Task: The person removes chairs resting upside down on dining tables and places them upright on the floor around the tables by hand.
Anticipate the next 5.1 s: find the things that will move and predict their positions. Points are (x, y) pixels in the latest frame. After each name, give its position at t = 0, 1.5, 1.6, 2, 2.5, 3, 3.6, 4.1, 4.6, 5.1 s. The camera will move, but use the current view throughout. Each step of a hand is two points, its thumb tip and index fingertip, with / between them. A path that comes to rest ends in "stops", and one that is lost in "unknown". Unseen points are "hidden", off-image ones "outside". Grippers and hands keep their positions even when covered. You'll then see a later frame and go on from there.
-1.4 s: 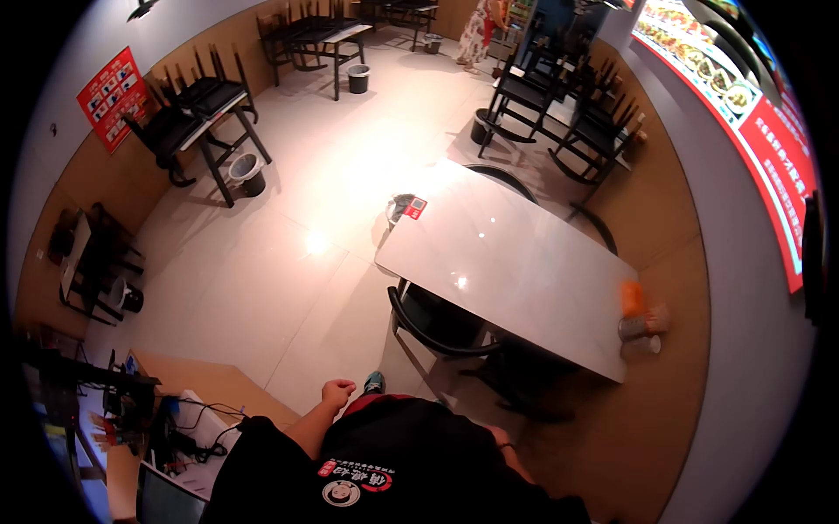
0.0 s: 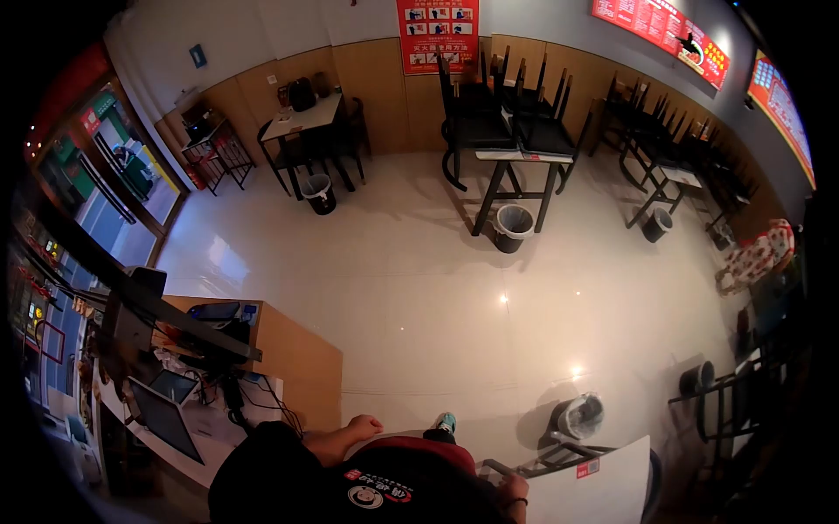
black chair with gold-tipped legs: (481, 132) (481, 132) (481, 132) (468, 115) (429, 104) (403, 94) (371, 112) (374, 111) (388, 127) (414, 139)
left hand: (383, 427)/(380, 425) (374, 186)/(375, 191) (374, 184)/(375, 188) (361, 148)/(361, 152) (359, 150)/(357, 150) (356, 140)/(343, 131) (317, 101)/(311, 97) (328, 86)/(332, 81) (377, 103)/(378, 103) (409, 119)/(408, 121)
right hand: (503, 479)/(504, 476) (454, 110)/(465, 108) (452, 101)/(462, 99) (441, 78)/(440, 83) (418, 51)/(414, 56) (407, 36)/(401, 42) (401, 56)/(402, 59) (393, 84)/(392, 89) (462, 151)/(459, 155) (423, 231)/(422, 240)

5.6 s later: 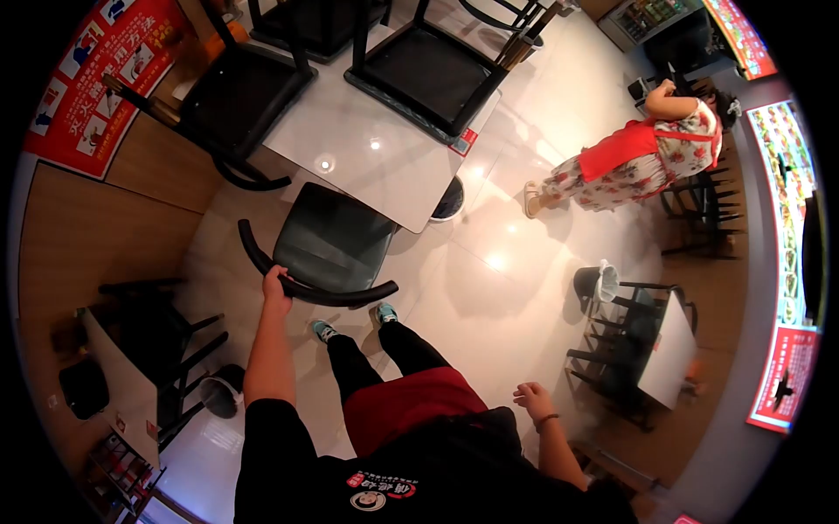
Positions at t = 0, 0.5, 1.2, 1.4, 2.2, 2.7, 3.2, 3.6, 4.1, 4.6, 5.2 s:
black chair with gold-tipped legs: (330, 242) (328, 212) (303, 202) stops
black chair with gold-tipped legs: (240, 100) (240, 100) (240, 100) (240, 100) (207, 110) (166, 167) (143, 235) (135, 274) (137, 285) (140, 280) (139, 247)
left hand: (285, 269)/(281, 274) (292, 202)/(288, 213) (248, 367)/(253, 373) (189, 365)/(194, 367) (227, 383)/(229, 382) (179, 362)/(184, 360) (175, 374)/(171, 383) (140, 404)/(128, 424) (116, 419)/(97, 406) (88, 373)/(78, 355) (100, 254)/(101, 245)
right hand: (522, 387)/(518, 390) (503, 423)/(501, 426) (349, 305)/(352, 308) (250, 205)/(261, 197) (132, 131)/(142, 142) (54, 173)/(60, 189) unknown

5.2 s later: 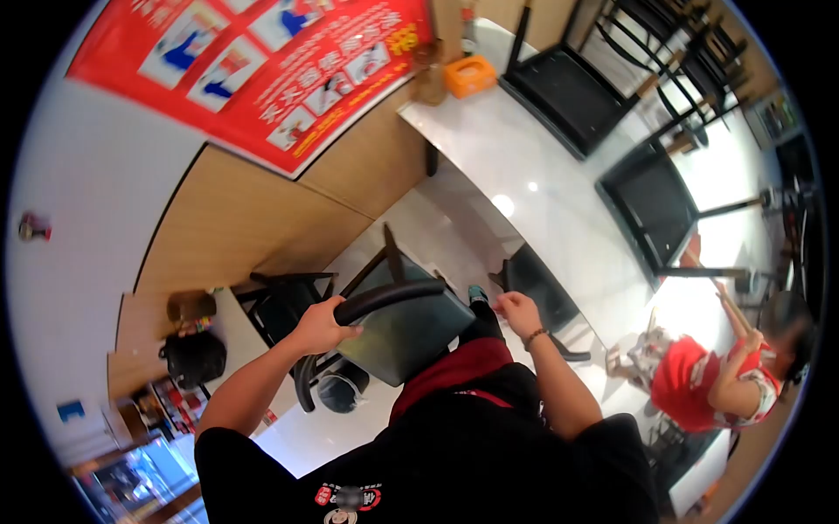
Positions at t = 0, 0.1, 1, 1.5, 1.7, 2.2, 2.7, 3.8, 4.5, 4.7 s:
black chair with gold-tipped legs: (400, 325) (414, 313) (459, 211) (463, 203) (460, 206) (458, 194) stops
left hand: (360, 336)/(348, 314) (373, 314)/(359, 294) (415, 214)/(414, 221) (447, 229)/(447, 243) (450, 228)/(452, 242) (453, 250)/(452, 257) (513, 382)/(511, 379) (691, 345)/(688, 338) (721, 280)/(716, 275) (726, 246)/(717, 232)
right hand: (502, 298)/(498, 301) (527, 316)/(523, 318) (578, 368)/(573, 370) (527, 398)/(523, 400) (511, 413)/(508, 415) (479, 461)/(476, 462) (518, 480)/(516, 477) (639, 439)/(634, 437) (735, 322)/(733, 323) (746, 290)/(743, 290)

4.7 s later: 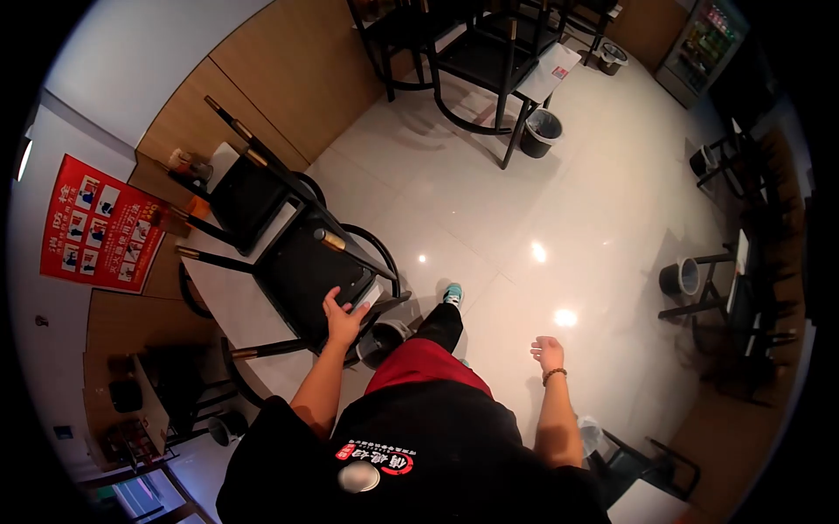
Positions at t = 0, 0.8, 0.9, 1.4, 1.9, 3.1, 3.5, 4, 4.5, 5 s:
black chair with gold-tipped legs: (312, 276) (324, 219) (331, 212) (422, 145) (475, 109) (393, 202) (359, 216) (348, 230) stops
left hand: (367, 305)/(342, 292) (347, 158)/(350, 167) (353, 147)/(356, 156) (414, 59)/(424, 66) (427, 27)/(437, 34) (390, 350)/(395, 351) (375, 332)/(376, 333) (374, 321)/(378, 322) (341, 236)/(342, 239) (279, 147)/(246, 162)
right hand: (541, 340)/(537, 340) (511, 173)/(509, 177) (506, 167)/(504, 172) (521, 123)/(519, 124) (573, 90)/(573, 71) (384, 156)/(386, 146) (363, 178)/(371, 173) (348, 204)/(358, 203) (364, 188)/(377, 194) (396, 64)/(398, 68)

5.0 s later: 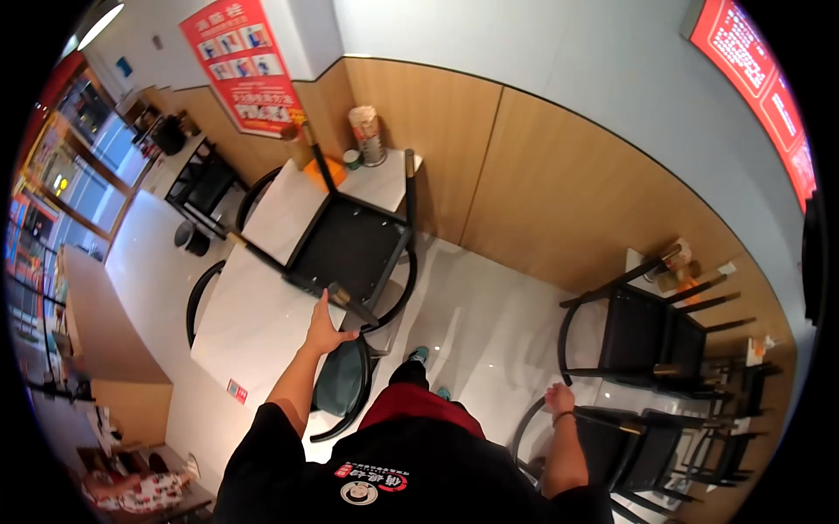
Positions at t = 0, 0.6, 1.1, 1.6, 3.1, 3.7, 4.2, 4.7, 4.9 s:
black chair with gold-tipped legs: (350, 252) (351, 248) (389, 258) (456, 314) (432, 306) (400, 273) (395, 274) (391, 285) (391, 285)
left hand: (358, 333)/(328, 293) (387, 272)/(386, 273) (449, 237)/(447, 249) (509, 260)/(504, 276) (299, 332)/(304, 334) (312, 376)/(315, 378) (380, 407)/(380, 411) (350, 404)/(352, 405) (327, 412)/(329, 411)
right hand: (556, 382)/(551, 385) (510, 394)/(506, 395) (512, 404)/(508, 404) (512, 438)/(540, 428) (456, 271)/(463, 267) (422, 263)/(426, 265) (425, 273)/(424, 277) (453, 303)/(450, 307) (462, 311)/(465, 315)

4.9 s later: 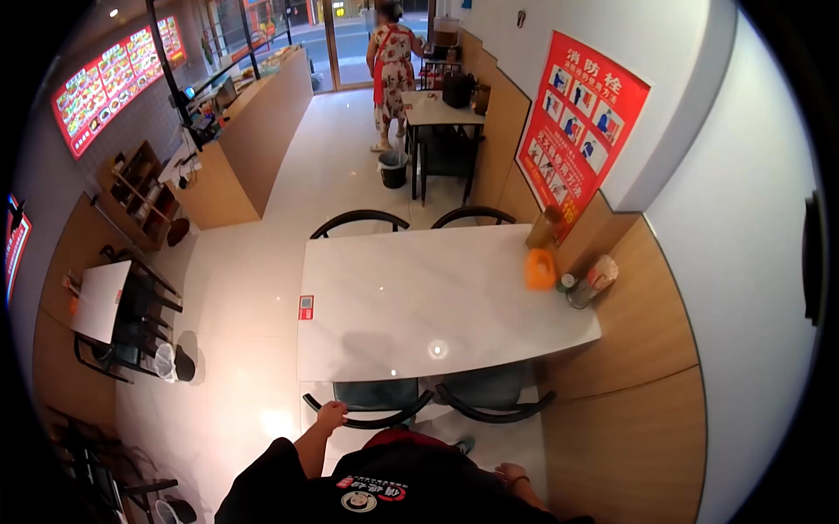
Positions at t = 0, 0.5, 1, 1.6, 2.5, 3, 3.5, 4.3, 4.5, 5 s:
left hand: (346, 408)/(347, 407) (339, 430)/(341, 432) (336, 427)/(338, 428) (339, 425)/(343, 425) (339, 433)/(345, 431) (332, 438)/(336, 435) (324, 457)/(327, 454) (358, 488)/(361, 484) stops
right hand: (501, 462)/(498, 464) (477, 452)/(476, 452) (480, 450)/(479, 449) (482, 456)/(481, 452) (480, 457)/(479, 455) (470, 447)/(470, 444) (474, 436)/(473, 436) (494, 444)/(494, 442) (488, 436)/(487, 438) (487, 438)/(486, 438)

